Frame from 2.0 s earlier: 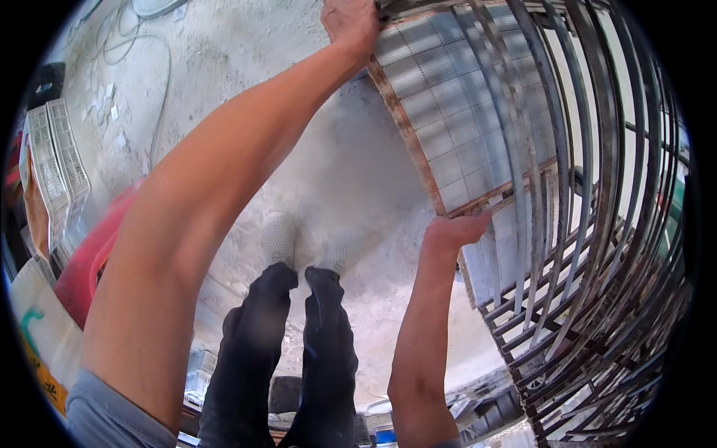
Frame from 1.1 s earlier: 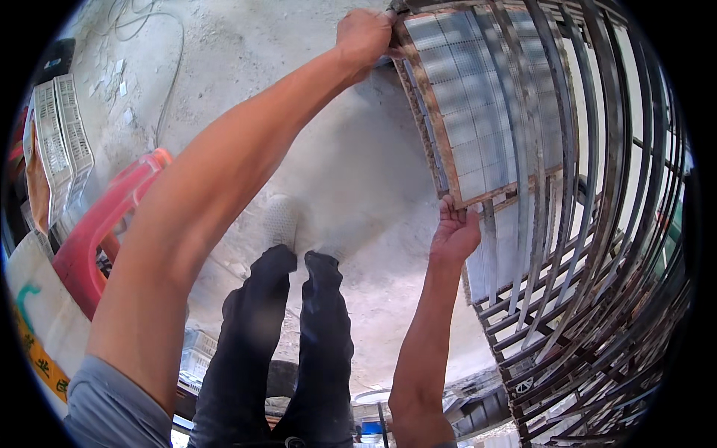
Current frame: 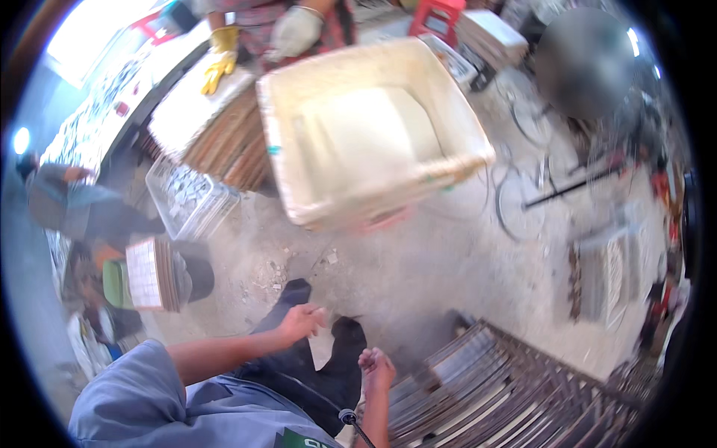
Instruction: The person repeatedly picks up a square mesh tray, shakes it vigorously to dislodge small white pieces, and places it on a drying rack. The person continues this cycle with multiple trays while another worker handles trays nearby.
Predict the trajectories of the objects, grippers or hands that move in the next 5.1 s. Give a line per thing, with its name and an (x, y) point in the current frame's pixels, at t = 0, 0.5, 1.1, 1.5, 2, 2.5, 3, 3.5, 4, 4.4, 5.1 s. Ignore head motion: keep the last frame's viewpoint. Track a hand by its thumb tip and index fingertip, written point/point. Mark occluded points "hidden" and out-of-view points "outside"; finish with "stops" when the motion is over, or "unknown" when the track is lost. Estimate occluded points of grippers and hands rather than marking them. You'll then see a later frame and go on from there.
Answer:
square mesh tray of white tiles: (202, 106) (202, 106) (202, 106) (196, 109) (199, 109) (184, 104) (148, 118) (156, 225) (313, 375) (348, 388) (377, 387)
left hand: (323, 312)/(324, 319) (214, 261)/(223, 265) (178, 212)/(188, 212) (203, 179)/(199, 187) (216, 166)/(199, 183) (191, 156)/(192, 172) (145, 184)/(156, 184) (136, 243)/(146, 253) (252, 294)/(258, 304) (336, 328)/(325, 322) (395, 339)/(383, 337)
right hand: (377, 353)/(372, 349) (296, 284)/(296, 283) (195, 192)/(198, 179) (247, 106)/(260, 85) (267, 84)/(284, 78) (258, 59)/(268, 77) (237, 88)/(246, 108) (266, 344)/(276, 335) (298, 423)/(291, 408) (298, 412)/(296, 398) (323, 395)/(325, 384)

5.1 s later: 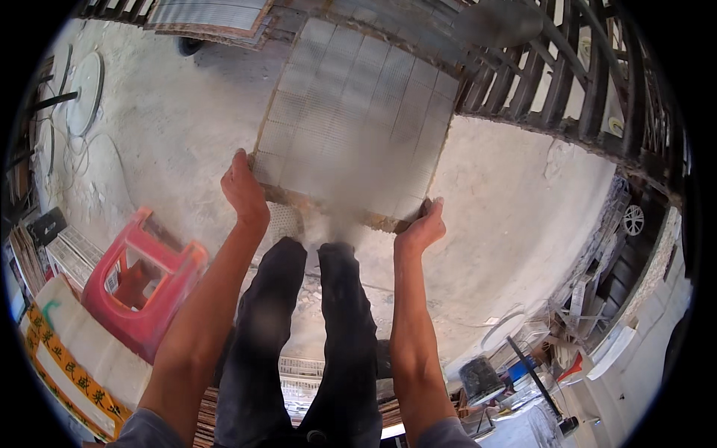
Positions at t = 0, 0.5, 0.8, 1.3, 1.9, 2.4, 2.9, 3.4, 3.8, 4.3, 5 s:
square mesh tray of white tiles: (356, 121) (367, 93) (373, 82) (381, 71) (392, 54) (387, 50) (400, 31) stops
square mesh tray of white tiles: outside outside outside outside outside outside outside outside outside (212, 443) outside
left hand: (238, 153)/(253, 171) (257, 100)/(269, 106) (264, 77)/(276, 84) (272, 61)/(284, 68) (306, 18)/(317, 21) (298, 28)/(309, 30) (269, 305)/(281, 292) (294, 426)/(298, 412) outside/(286, 439) outside/(254, 435) outside/(243, 446)
right hand: (441, 200)/(419, 200) (451, 161)/(432, 158) (457, 145)/(438, 142) (461, 135)/(445, 132) (483, 117)/(476, 105) (459, 168)/(453, 169) (407, 280)/(398, 272) (364, 296)/(359, 290) (253, 424)/(242, 406) (170, 435)/(154, 428) (168, 436)/(157, 430)

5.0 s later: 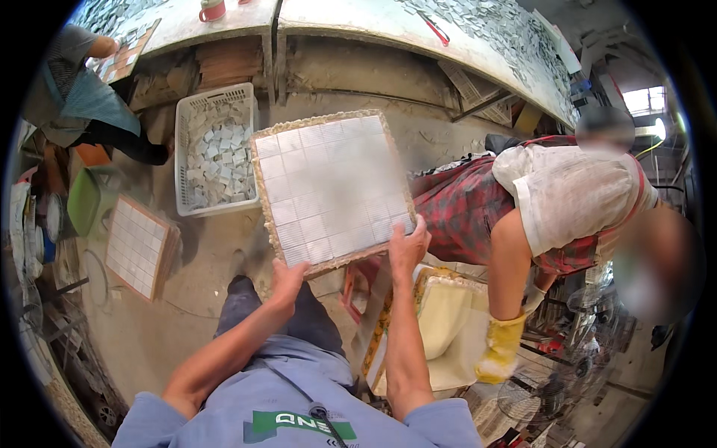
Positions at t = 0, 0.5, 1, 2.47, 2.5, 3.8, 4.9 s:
square mesh tray of white tiles: (334, 187) (329, 189) (282, 277) (299, 401) (299, 404) (300, 418) (301, 423)
left hand: (306, 263)/(289, 261) (273, 239)/(282, 240) (193, 273)/(209, 278) (336, 389)/(327, 381) (336, 389)/(327, 382) (336, 412)/(335, 408) (329, 421)/(325, 420)
right hand: (402, 221)/(419, 216) (423, 199)/(411, 207) (366, 345)/(348, 342) (250, 403)/(253, 396) (251, 403)/(254, 396) (261, 420)/(265, 417) (264, 420)/(271, 419)

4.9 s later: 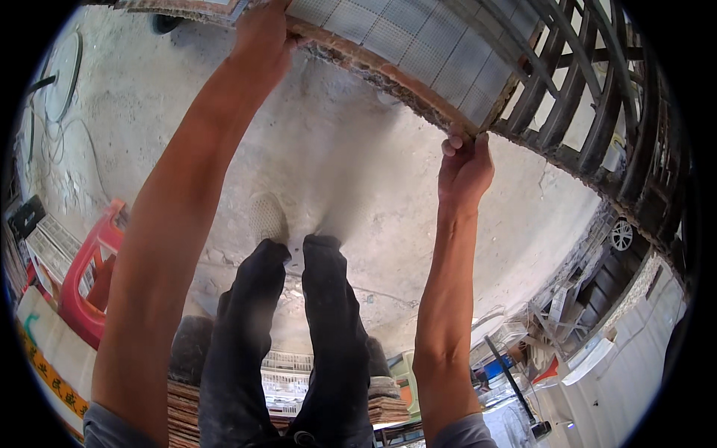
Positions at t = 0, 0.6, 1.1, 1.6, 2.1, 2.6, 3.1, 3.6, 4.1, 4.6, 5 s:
square mesh tray of white tiles: (409, 28) (435, 10) stops
left hand: outside (284, 2)/(288, 13) (242, 360)/(261, 351) (277, 435)/(283, 421) outside/(247, 436) outside/(227, 432) outside/(223, 436) outside outside outside outside/(196, 432)
right hand: (486, 137)/(471, 123) (475, 181)/(461, 170) (376, 319)/(365, 307) (314, 363)/(313, 348) outside/(195, 438) (154, 426)/(138, 421) (150, 429)/(138, 422) (143, 437)/(149, 431) outside outside (464, 424)/(426, 407)

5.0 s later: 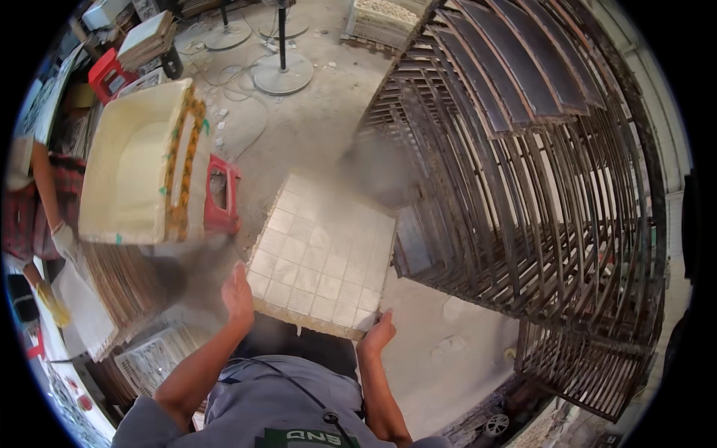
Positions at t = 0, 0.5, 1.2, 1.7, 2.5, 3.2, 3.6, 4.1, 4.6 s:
square mesh tray of white tiles: (322, 252) (343, 191) (350, 170) (360, 158) (375, 150) (380, 149) (382, 148) (385, 149) (380, 144)
left hand: (237, 265)/(246, 275) (285, 183)/(280, 195) (307, 149)/(301, 161) (325, 138)/(319, 149) (360, 126)/(359, 126) (354, 133)/(358, 139) (360, 134)/(364, 141) (369, 129)/(372, 137) (333, 165)/(336, 175)
right hand: (390, 309)/(374, 312) (372, 270)/(360, 272) (364, 237)/(354, 238) (375, 221)/(366, 222) (396, 204)/(393, 206) (402, 204)/(399, 204) (401, 203)/(397, 203) (405, 203)/(402, 202) (372, 223)/(363, 227)

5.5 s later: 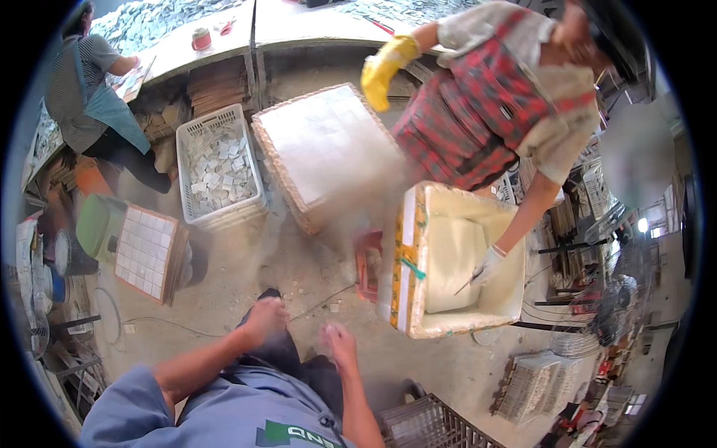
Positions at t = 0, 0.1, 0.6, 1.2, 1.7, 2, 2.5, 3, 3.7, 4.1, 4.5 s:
square mesh tray of white tiles: (327, 143) (327, 143) (325, 146) (324, 148) (328, 146) (320, 147) (293, 252) (362, 404) (364, 424) (340, 414) (325, 415)
left hand: (278, 300)/(284, 307) (265, 274)/(272, 279) (288, 214)/(281, 216) (317, 212)/(294, 217) (294, 189)/(297, 202) (267, 190)/(277, 201) (204, 246)/(214, 257) (302, 332)/(297, 342) (400, 376)/(383, 365) (402, 394)/(391, 378) (381, 422)/(377, 407)
right hand: (328, 328)/(324, 323) (312, 290)/(314, 284) (369, 166)/(391, 160) (388, 162)/(403, 157) (411, 137)/(407, 155) (421, 154)/(410, 172) (377, 351)/(363, 345) outside outside/(307, 438) (276, 420)/(286, 403) (275, 396)/(285, 388)

